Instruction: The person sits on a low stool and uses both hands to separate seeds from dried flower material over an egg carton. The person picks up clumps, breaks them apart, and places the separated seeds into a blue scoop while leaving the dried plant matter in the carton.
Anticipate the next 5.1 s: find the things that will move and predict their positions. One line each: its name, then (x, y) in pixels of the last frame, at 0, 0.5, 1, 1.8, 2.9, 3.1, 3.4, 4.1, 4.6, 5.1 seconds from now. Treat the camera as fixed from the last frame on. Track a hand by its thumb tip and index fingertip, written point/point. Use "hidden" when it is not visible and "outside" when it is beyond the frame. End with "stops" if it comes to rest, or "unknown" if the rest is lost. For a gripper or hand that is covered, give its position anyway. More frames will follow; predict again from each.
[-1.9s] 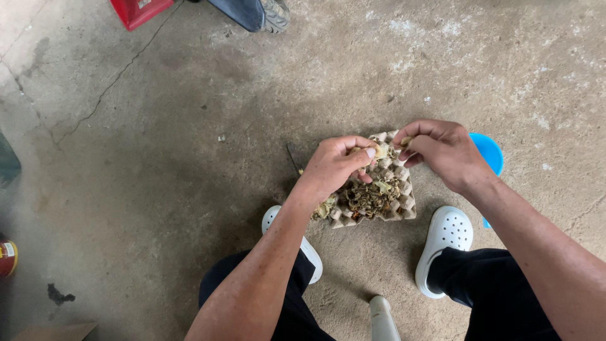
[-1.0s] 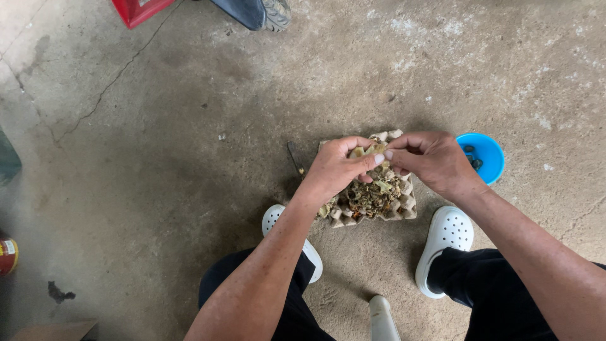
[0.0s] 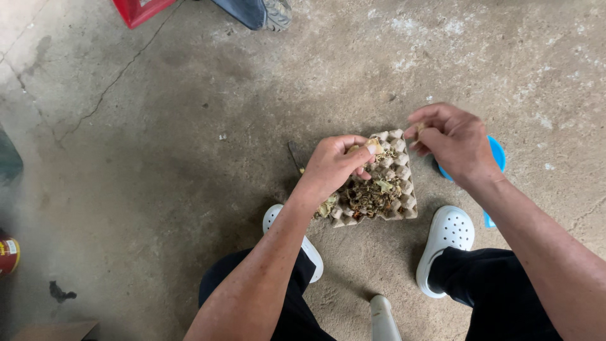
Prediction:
pale dried flower piece: (373, 147) (376, 146) (374, 149) (378, 148) (382, 151) (382, 151) (376, 152) (374, 151) (378, 153) (378, 158)
right hand: (419, 131)/(412, 131) (390, 153)/(388, 152) (426, 130)/(422, 133) (385, 153)/(386, 155) (392, 154)/(395, 156) (392, 151)/(395, 152) (409, 141)/(407, 144) (409, 126)/(406, 133) (387, 154)/(387, 156) (389, 152)/(389, 155)

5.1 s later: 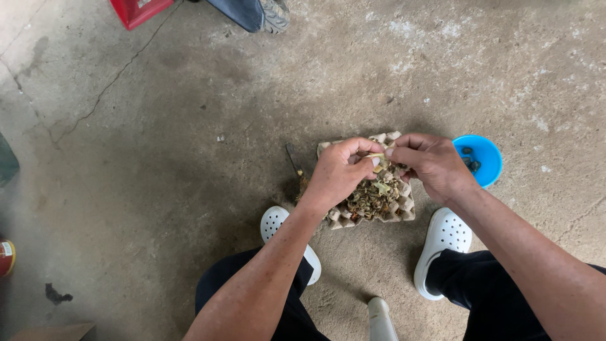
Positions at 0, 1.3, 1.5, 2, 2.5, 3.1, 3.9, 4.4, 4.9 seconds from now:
pale dried flower piece: (378, 159) (373, 147) (362, 140) (365, 146) (372, 153) (375, 144) (373, 150) (378, 154) (379, 157)
left hand: (374, 160)/(381, 151) (367, 147)/(370, 144) (359, 144)/(364, 142) (367, 147)/(367, 148) (370, 156)/(375, 150) (375, 146)/(374, 147) (376, 155)/(378, 153) (381, 163)/(384, 163) (379, 162)/(382, 163)
right hand: (389, 152)/(389, 156) (389, 156)/(389, 161) (400, 144)/(397, 147) (415, 130)/(414, 142) (398, 134)/(401, 144) (386, 153)/(383, 150) (384, 158)/(384, 158) (392, 155)/(392, 152) (410, 140)/(410, 141)

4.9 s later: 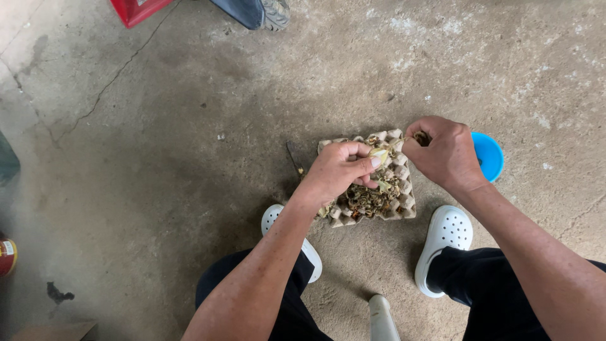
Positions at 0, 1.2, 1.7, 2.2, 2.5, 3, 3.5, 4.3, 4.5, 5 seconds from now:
pale dried flower piece: (379, 155) (374, 141) (373, 141) (374, 141) (376, 142) (379, 148) (383, 155) (376, 140) (376, 139) (372, 144)
left hand: (379, 160)/(382, 161) (370, 149)/(378, 145) (368, 149)/(377, 143) (371, 149)/(377, 144) (376, 154)/(379, 147) (377, 160)/(378, 156) (382, 165)/(382, 163) (374, 149)/(377, 142) (374, 146)/(377, 141) (376, 153)/(373, 149)
right hand: (411, 138)/(410, 139) (400, 140)/(392, 145) (404, 139)/(397, 145) (393, 144)/(385, 141) (382, 154)/(379, 151) (384, 157)/(385, 158) (413, 137)/(414, 139) (406, 143)/(393, 140) (394, 150)/(389, 147) (386, 152)/(378, 158)

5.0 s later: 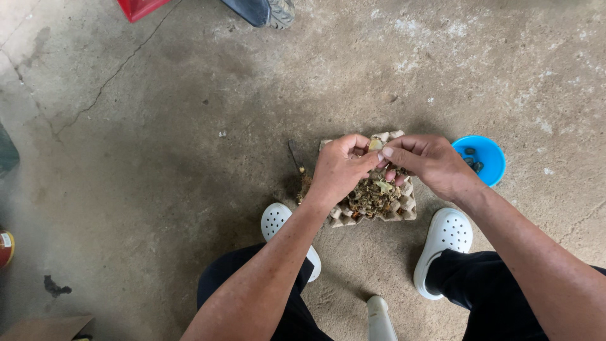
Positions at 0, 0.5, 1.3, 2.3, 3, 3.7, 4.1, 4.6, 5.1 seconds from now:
pale dried flower piece: (376, 145) (380, 143) (384, 144) (387, 152) (382, 141) (381, 146) (383, 148) (362, 136) (379, 153)
left hand: (379, 154)/(377, 150) (380, 154)/(382, 148) (379, 157)/(381, 149) (386, 159)/(390, 157) (377, 150)/(382, 143) (379, 154)/(382, 151) (378, 159)/(380, 157) (359, 145)/(362, 141) (379, 163)/(373, 158)
right hand: (389, 153)/(381, 159) (389, 154)/(388, 150) (392, 154)/(391, 150) (417, 136)/(413, 136) (411, 136)/(409, 143) (390, 158)/(390, 151) (390, 157)/(394, 156) (427, 133)/(421, 131) (391, 147)/(379, 150)

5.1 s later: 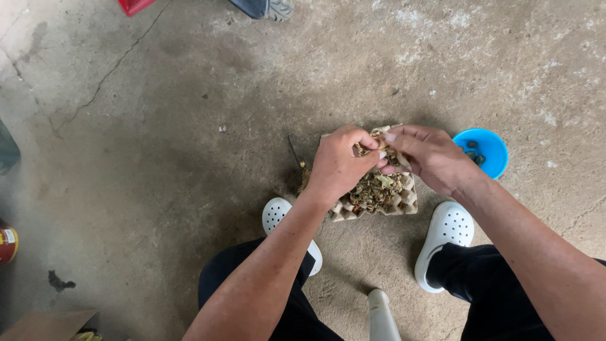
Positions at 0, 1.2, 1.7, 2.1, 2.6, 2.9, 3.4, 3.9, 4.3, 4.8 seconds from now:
left hand: (381, 154)/(374, 149) (330, 112)/(334, 102) (310, 110)/(315, 101) (321, 110)/(324, 101) (333, 113)/(338, 106) (335, 115)/(339, 109) (339, 113)/(341, 107) (338, 114)/(341, 107) (339, 117)/(342, 113) (343, 117)/(346, 112)
right hand: (392, 138)/(380, 141) (367, 155)/(367, 154) (360, 154)/(354, 143) (346, 150)/(355, 151) (400, 194)/(400, 181) (388, 194)/(387, 188) (374, 194)/(367, 190) (365, 200)/(355, 195) (388, 198)/(377, 181) (377, 198)/(367, 191)

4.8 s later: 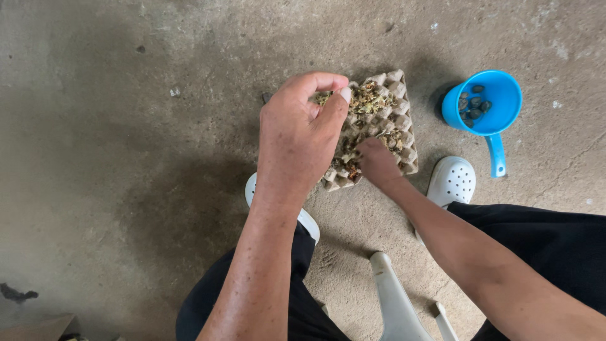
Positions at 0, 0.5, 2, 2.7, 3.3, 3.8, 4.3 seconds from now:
clump of dried flower material: hidden hidden (386, 137) (454, 135) (458, 144) (428, 145) (411, 152)
left hand: (343, 94)/(345, 82) (349, 99)/(349, 89) (361, 110)/(364, 99) (373, 100)/(362, 109) (412, 106)/(406, 108) (412, 122)/(404, 94) (389, 113)/(392, 100)
right hand: (367, 158)/(355, 150) (373, 152)/(361, 133) (393, 145)/(384, 135) (427, 137)/(418, 119) (433, 150)/(417, 91) (422, 140)/(419, 103) (426, 128)/(422, 106)

